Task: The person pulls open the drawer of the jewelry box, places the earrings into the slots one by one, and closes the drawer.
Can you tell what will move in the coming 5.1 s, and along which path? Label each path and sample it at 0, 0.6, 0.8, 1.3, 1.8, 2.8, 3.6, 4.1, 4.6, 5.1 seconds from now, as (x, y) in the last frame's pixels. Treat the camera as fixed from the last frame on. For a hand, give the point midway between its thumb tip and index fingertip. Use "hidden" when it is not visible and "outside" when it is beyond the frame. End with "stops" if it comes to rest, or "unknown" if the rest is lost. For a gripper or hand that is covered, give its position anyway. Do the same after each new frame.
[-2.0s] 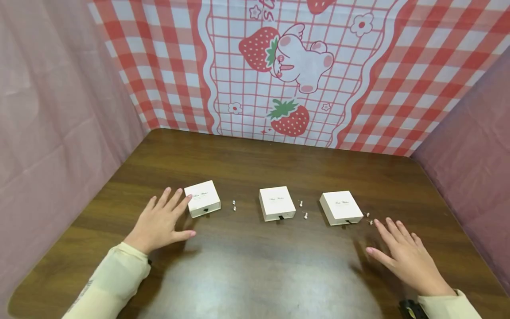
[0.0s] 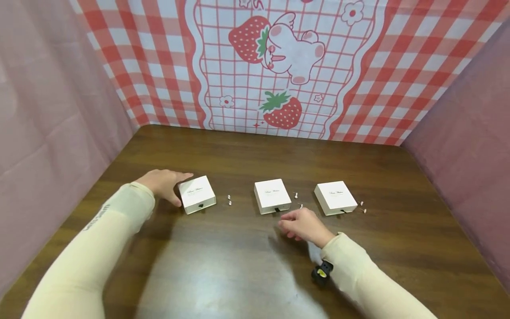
left hand: (193, 190) (197, 191) (198, 191) (202, 192) stops
right hand: (283, 222) (240, 222) (232, 219) (214, 210) (211, 207) stops

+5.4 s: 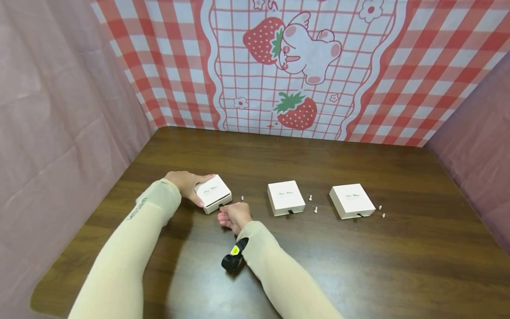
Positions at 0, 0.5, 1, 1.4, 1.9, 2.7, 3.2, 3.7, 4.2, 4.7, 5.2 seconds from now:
right hand: (224, 208) (226, 210) (228, 211) (228, 212) (230, 216) (235, 219) (236, 222) (234, 225) (235, 226) (248, 190) (248, 194)

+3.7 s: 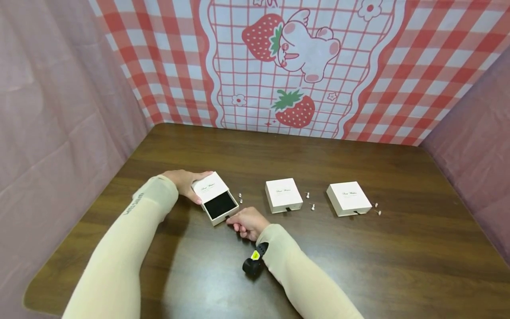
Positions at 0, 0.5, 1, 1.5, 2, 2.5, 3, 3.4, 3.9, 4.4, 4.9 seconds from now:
right hand: (232, 223) (233, 224) (246, 188) (245, 191) (245, 200) stops

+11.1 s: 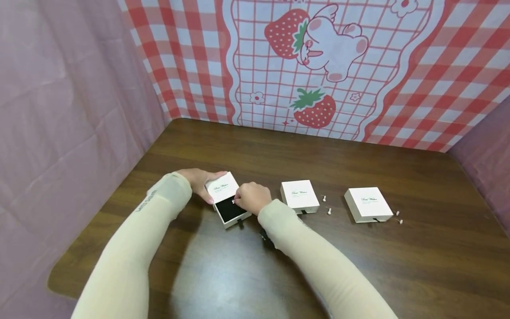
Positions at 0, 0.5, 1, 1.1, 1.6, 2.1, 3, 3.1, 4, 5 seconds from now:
right hand: (242, 202) (239, 202) (239, 203) (239, 201) (257, 179) (258, 185) (259, 194) stops

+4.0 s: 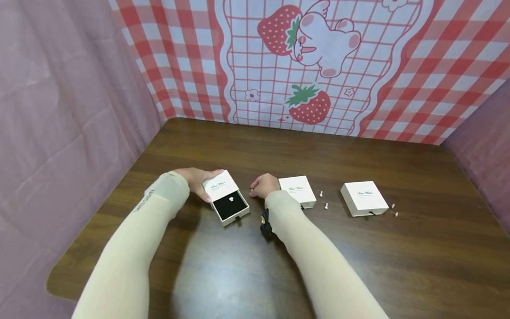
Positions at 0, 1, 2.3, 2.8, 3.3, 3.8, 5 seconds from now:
small stud earring: (252, 191) (253, 189) (239, 200) (232, 205) hidden hidden (228, 209)
right hand: (255, 192) (258, 191) (243, 200) (236, 205) (236, 209) stops

